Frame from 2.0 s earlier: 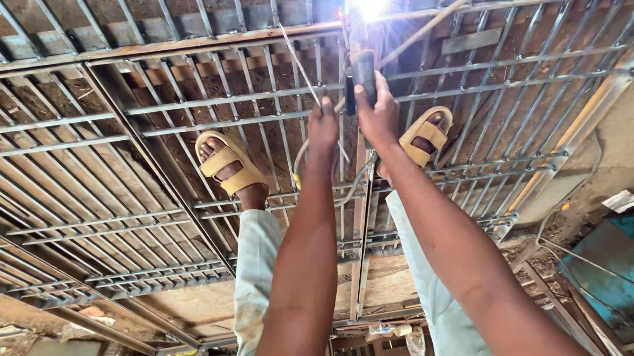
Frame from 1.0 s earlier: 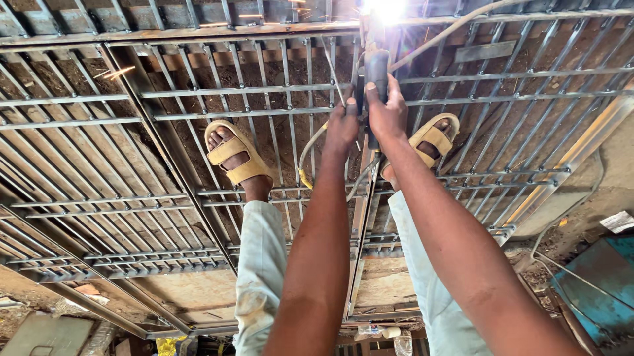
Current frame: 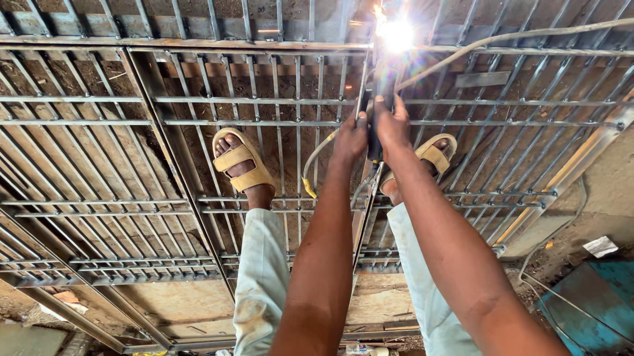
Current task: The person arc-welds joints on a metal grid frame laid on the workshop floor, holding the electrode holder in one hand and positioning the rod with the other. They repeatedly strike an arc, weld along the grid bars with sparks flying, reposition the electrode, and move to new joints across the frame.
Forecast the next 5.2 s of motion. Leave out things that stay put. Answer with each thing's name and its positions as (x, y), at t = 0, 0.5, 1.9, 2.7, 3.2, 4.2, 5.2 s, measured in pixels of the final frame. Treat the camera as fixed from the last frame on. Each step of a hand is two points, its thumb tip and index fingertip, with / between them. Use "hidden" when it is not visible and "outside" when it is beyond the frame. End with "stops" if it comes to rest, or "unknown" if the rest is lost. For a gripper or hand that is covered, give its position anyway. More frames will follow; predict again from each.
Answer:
electrode holder with cable: (382, 89) (396, 93) (323, 115) (332, 122) (341, 119) (341, 107) (342, 112)
long welding rod: (361, 97) (376, 95) (297, 133) (312, 129) (321, 119) (321, 107) (322, 107)
left hand: (366, 103)/(366, 95) (379, 107)/(371, 89) (312, 144)/(310, 127) (321, 141)/(321, 131) (326, 138)/(326, 133) (322, 125)/(321, 120) (320, 122)/(320, 123)
right hand: (378, 93)/(382, 84) (392, 90)/(386, 87) (322, 139)/(335, 119) (328, 135)/(344, 119) (336, 129)/(347, 116) (339, 114)/(335, 114) (343, 112)/(331, 121)

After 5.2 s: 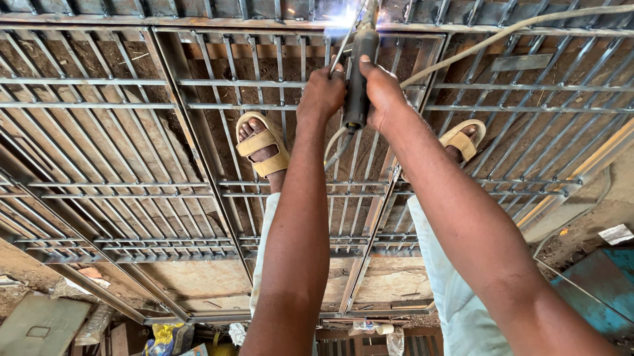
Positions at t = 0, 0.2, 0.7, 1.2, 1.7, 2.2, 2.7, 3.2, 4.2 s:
electrode holder with cable: (364, 55) (366, 51) (363, 44) (439, 59) outside (447, 80) (433, 117) (446, 132) (442, 150)
long welding rod: (342, 49) (345, 43) (341, 28) (464, 114) (320, 194) (311, 141) (298, 154) (319, 177) (318, 156)
left hand: (339, 66)/(337, 70) (344, 56)/(340, 67) (335, 40)/(335, 49) (418, 136)/(421, 105) (320, 177)/(327, 167) (294, 160)/(293, 158) (293, 155)/(294, 152) (327, 175)/(321, 167) (336, 158)/(327, 139)
right hand: (364, 55)/(350, 68) (369, 49)/(354, 62) (366, 31)/(354, 46) (419, 95)/(412, 91) (437, 43)/(478, 6) (447, 103)/(436, 85) (435, 156)/(429, 128) (458, 171)/(465, 151) (449, 169)/(454, 158)

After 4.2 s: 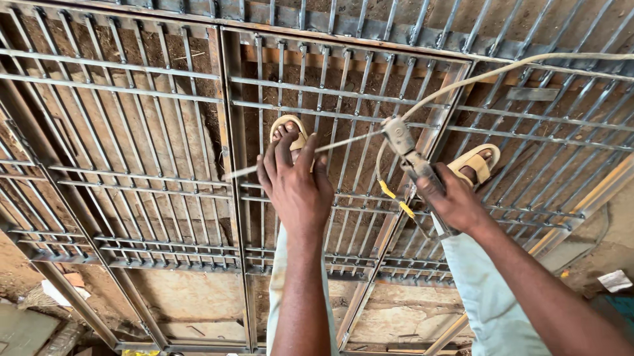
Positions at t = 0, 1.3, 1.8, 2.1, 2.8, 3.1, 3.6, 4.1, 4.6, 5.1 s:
electrode holder with cable: (416, 168) (464, 157) (483, 145) (492, 144) (501, 140) (503, 139) (506, 136) (480, 135) (473, 137) (470, 136)
long welding rod: (305, 152) (450, 46) (459, 42) (467, 45) (477, 46) (480, 48) (481, 28) (449, 32) (441, 45) (440, 43)
left hand: (321, 155)/(314, 138) (446, 197)/(447, 167) (469, 197)/(462, 159) (482, 198)/(480, 156) (496, 199)/(490, 155) (499, 199)/(494, 152) (502, 197)/(493, 155) (477, 193)/(457, 157) (475, 194)/(458, 161) (470, 194)/(453, 160)
right hand: (420, 184)/(427, 178) (453, 159)/(455, 152) (472, 146)/(471, 141) (483, 144)/(479, 138) (493, 141)/(486, 138) (494, 141)/(489, 138) (499, 142)/(494, 133) (470, 138)/(471, 129) (463, 142)/(462, 131) (460, 139)/(459, 125)

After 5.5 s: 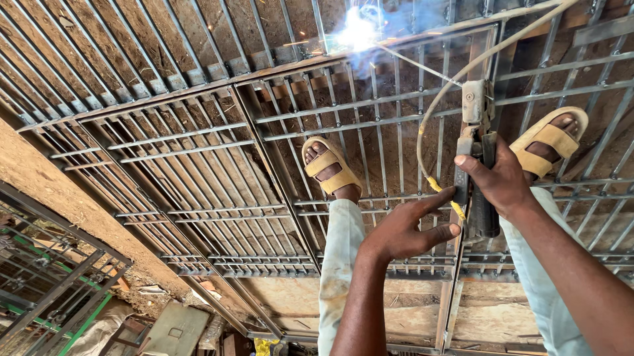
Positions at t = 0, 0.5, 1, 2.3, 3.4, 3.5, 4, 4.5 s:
electrode holder with cable: (477, 150) (480, 150) (478, 150) (452, 144) (462, 134) (462, 131) (455, 112) (456, 108)
long welding rod: (416, 64) (418, 64) (419, 67) (395, 65) (394, 61) (394, 60) (390, 51) (388, 46)
left hand: (460, 233)/(452, 189) (464, 233)/(455, 189) (460, 232)/(452, 189) (453, 224)/(430, 178) (467, 226)/(446, 168) (474, 222)/(449, 161) (466, 139)/(429, 128) (448, 119)/(452, 112)
right hand: (461, 159)/(466, 139) (462, 159)/(467, 140) (461, 159)/(469, 146) (438, 152)/(442, 140) (457, 127)/(450, 129) (455, 123)/(447, 127) (450, 110)/(441, 116) (443, 107)/(440, 99)

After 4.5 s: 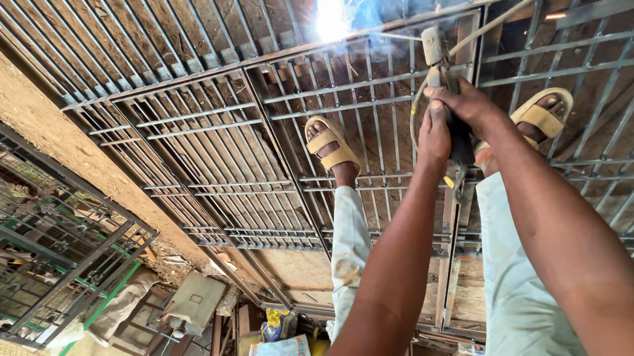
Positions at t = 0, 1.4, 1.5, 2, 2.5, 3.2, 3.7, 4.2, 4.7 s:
electrode holder with cable: (444, 91) (440, 89) (441, 91) (438, 91) (437, 90) (430, 90) (395, 105) stops
long welding rod: (384, 36) (381, 39) (381, 41) (377, 41) (375, 42) (371, 26) (344, 54) (346, 60) (346, 60)
left hand: (435, 101)/(442, 95) (424, 108)/(440, 104) (424, 107)/(440, 105) (421, 110)/(439, 108) (419, 109)/(439, 110) (411, 118)/(430, 114) (379, 130)/(400, 125) stops
right hand: (430, 91)/(432, 84) (422, 99)/(434, 83) (423, 100)/(435, 84) (422, 101)/(433, 83) (419, 102)/(432, 83) (410, 106)/(425, 83) (378, 117)/(393, 101) stops

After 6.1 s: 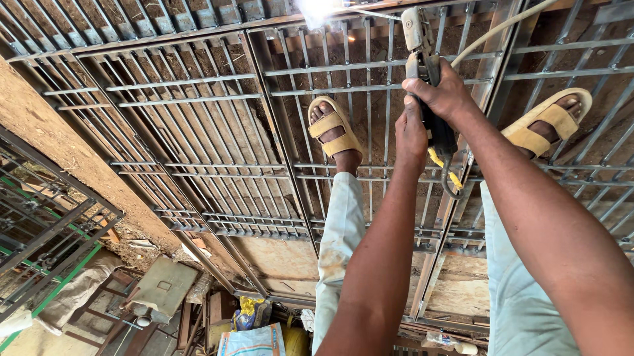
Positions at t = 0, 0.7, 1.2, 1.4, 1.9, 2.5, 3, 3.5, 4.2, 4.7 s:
electrode holder with cable: (425, 75) (423, 74) (423, 72) (413, 76) (375, 77) (376, 75) (374, 74) stops
long welding rod: (371, 13) (368, 13) (379, 8) (379, 10) (362, 15) (344, 19) (341, 18) (344, 20) (338, 20) (329, 20)
left hand: (408, 99)/(429, 101) (405, 97)/(423, 100) (404, 100)/(427, 108) (394, 105)/(416, 116) (358, 102)/(381, 108) (361, 102)/(382, 103) (360, 100)/(380, 105) (356, 98)/(379, 106) stops
right hand: (407, 86)/(419, 71) (405, 83)/(419, 71) (404, 85)/(422, 72) (395, 89)/(413, 79) (358, 88)/(375, 74) (359, 87)/(374, 73) (358, 85)/(371, 70) (355, 87)/(373, 72) stops

